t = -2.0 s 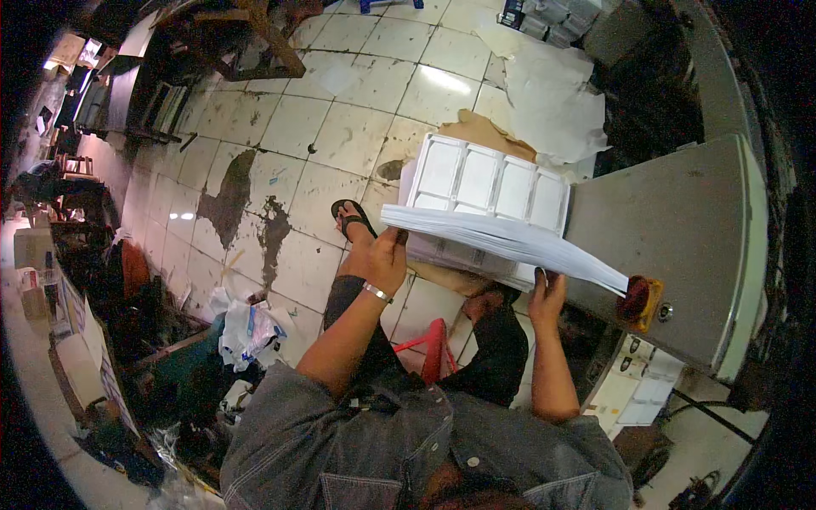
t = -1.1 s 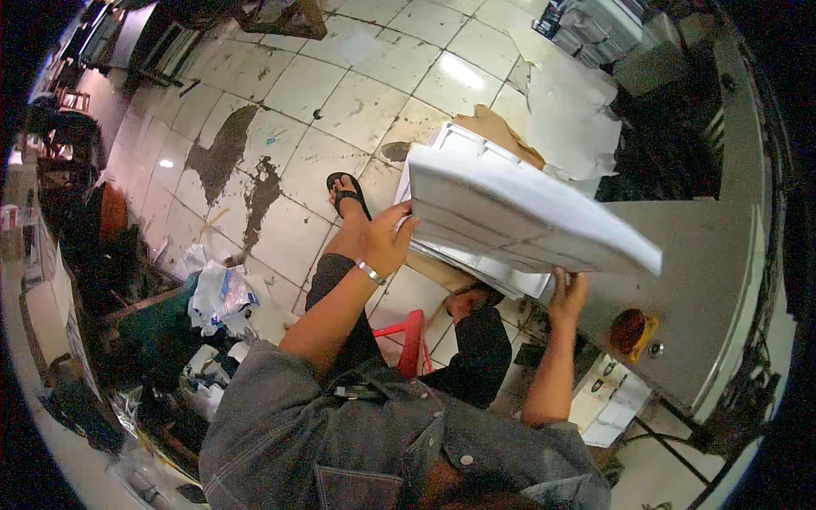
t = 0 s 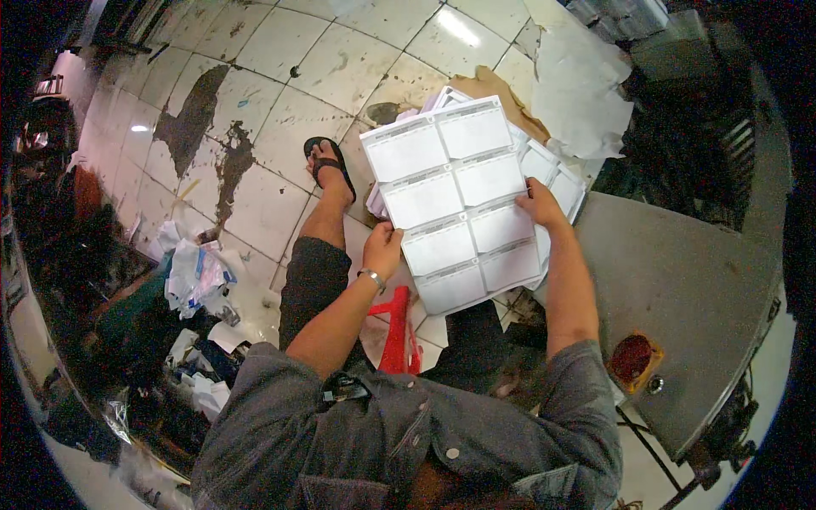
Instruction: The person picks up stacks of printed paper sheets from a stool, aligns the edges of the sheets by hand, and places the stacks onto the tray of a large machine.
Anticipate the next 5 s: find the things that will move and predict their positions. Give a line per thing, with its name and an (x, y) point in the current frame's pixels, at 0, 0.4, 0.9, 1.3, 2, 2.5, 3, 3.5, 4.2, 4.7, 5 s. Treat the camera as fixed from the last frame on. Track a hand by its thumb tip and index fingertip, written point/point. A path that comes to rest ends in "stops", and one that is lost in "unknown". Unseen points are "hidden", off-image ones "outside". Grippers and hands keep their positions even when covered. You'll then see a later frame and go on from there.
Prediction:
stack of white printed sheets: (460, 209) (461, 210) (454, 204) (454, 205) (458, 209) (461, 209) (463, 223) (487, 331) (570, 427) (607, 384) (607, 362)
left hand: (400, 231)/(397, 229) (401, 229)/(396, 227) (392, 227)/(391, 224) (393, 229)/(393, 226) (357, 149)/(376, 153) (373, 150)/(377, 148) (371, 150)/(375, 147) (415, 211)/(434, 212) (607, 360)/(604, 358) (636, 323)/(629, 324) (624, 298)/(620, 301)
right hand: (520, 199)/(522, 186) (540, 238)/(558, 230) (485, 284)/(476, 275) (476, 282)/(478, 274) (476, 283)/(483, 274) (481, 283)/(483, 275) (512, 301)/(510, 291) (512, 405)/(508, 391) (525, 469)/(528, 461) (571, 424)/(571, 419) (572, 401)/(571, 397)

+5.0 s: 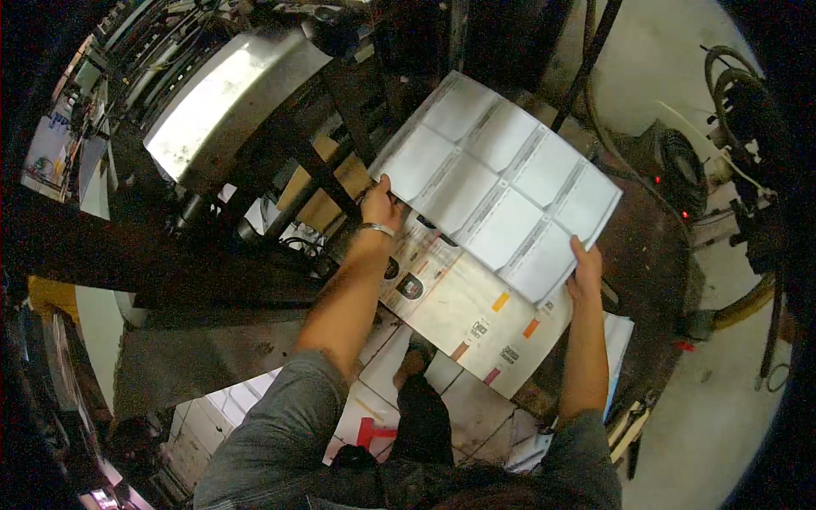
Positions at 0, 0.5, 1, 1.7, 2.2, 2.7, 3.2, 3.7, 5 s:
left hand: (383, 175)/(391, 179) (394, 166)/(402, 168) (394, 164)/(398, 162) (423, 167)/(431, 180) (419, 159)/(430, 167) (408, 158)/(427, 163) (395, 153)/(412, 166) stops
right hand: (573, 240)/(572, 233) (569, 233)/(567, 228) (570, 221)/(564, 221) (572, 226)/(567, 223) (573, 227)/(570, 224) (568, 224)/(566, 223) (572, 237)/(580, 234) (544, 293)/(587, 252) (578, 251)/(572, 248)

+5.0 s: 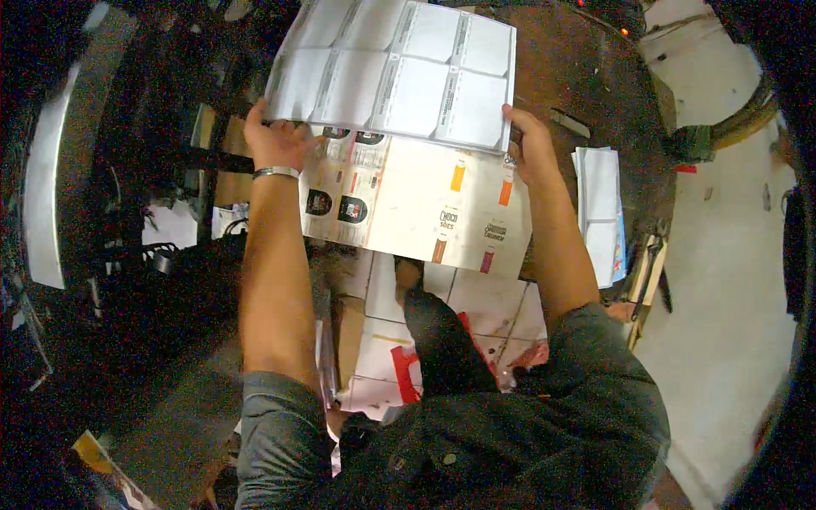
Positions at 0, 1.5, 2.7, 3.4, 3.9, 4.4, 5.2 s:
left hand: (262, 104)/(291, 108) (254, 100)/(285, 104) (271, 103)/(297, 102) (257, 104)/(287, 106) (259, 101)/(289, 104) (269, 106)/(273, 109) (321, 118)/(296, 107)
right hand: (506, 109)/(499, 108) (482, 127)/(511, 106) (490, 87)/(487, 83) (483, 83)/(476, 85) (503, 81)/(509, 78) (476, 79)/(509, 60) (445, 71)/(492, 32)

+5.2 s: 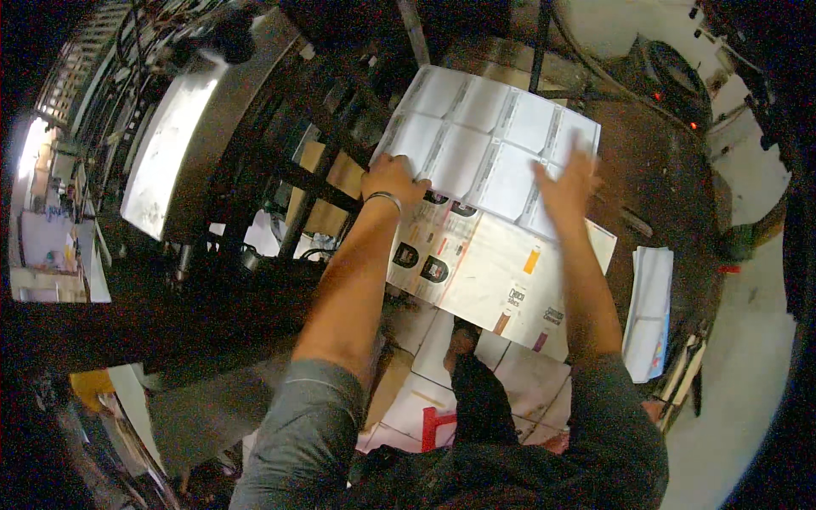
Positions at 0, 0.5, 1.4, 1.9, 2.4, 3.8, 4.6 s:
stack of white printed sheets: (493, 138) (491, 143) (508, 143) (489, 201) stops
left hand: (423, 184)/(402, 167) (422, 186)/(395, 164) (427, 208)/(393, 175) (393, 460)/(378, 433) (394, 486)/(380, 470) unknown
right hand: (535, 164)/(579, 133) (452, 140)/(457, 111) (564, 189)/(596, 171) (588, 226)/(605, 215) (344, 431)/(330, 410) (169, 474)/(124, 406) (164, 416)/(128, 376)

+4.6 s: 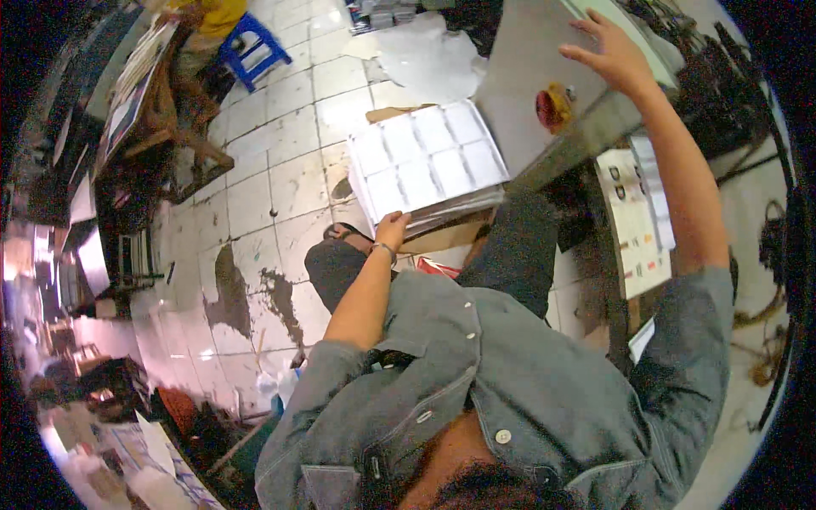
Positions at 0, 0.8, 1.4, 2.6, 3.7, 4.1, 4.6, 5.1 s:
left hand: (409, 214)/(400, 213) (364, 218)/(359, 229) (369, 217)/(361, 226) (360, 206)/(371, 215) (342, 198)/(373, 191) (393, 191)/(371, 192) (396, 200)/(398, 203) (411, 191)/(401, 198)
right hand: (570, 49)/(581, 18) (575, 49)/(574, 21) (573, 51)/(580, 26) (574, 63)/(589, 34) (593, 59)/(588, 32) (592, 59)/(585, 30) (568, 67)/(590, 41) (555, 58)/(579, 33)

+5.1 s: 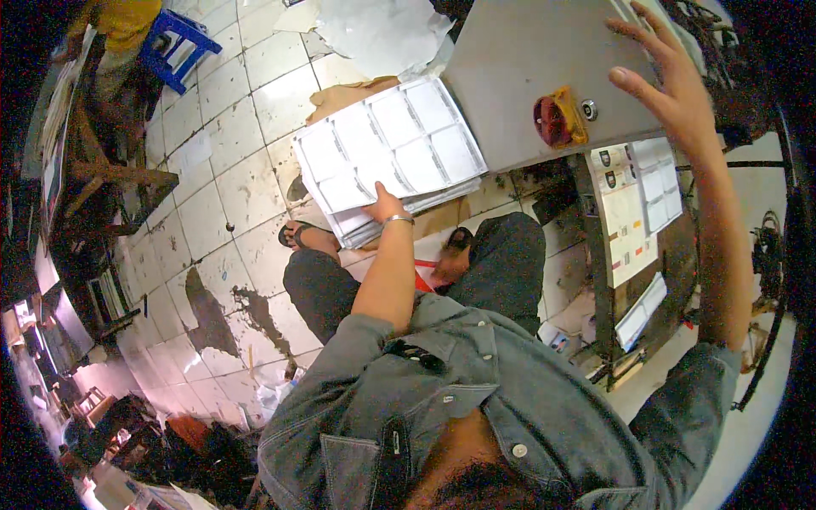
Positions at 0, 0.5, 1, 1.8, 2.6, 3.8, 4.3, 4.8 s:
stack of white printed sheets: (389, 148) (362, 189) (311, 218) (317, 167) (303, 146) (317, 135) (361, 127) (368, 142)
left hand: (378, 183)/(366, 190) (338, 196)/(325, 191) (321, 214)/(310, 221) (318, 198)/(312, 203) (340, 199)/(308, 193) (331, 193)/(316, 194) (322, 214)/(320, 215) (319, 201)/(309, 189)
right hand: (601, 76)/(626, 33) (613, 65)/(616, 24) (614, 60)/(612, 8) (366, 131)/(369, 113) (362, 159)/(353, 138) (375, 147)/(378, 132) (455, 178)/(455, 153) (444, 165)/(449, 142)

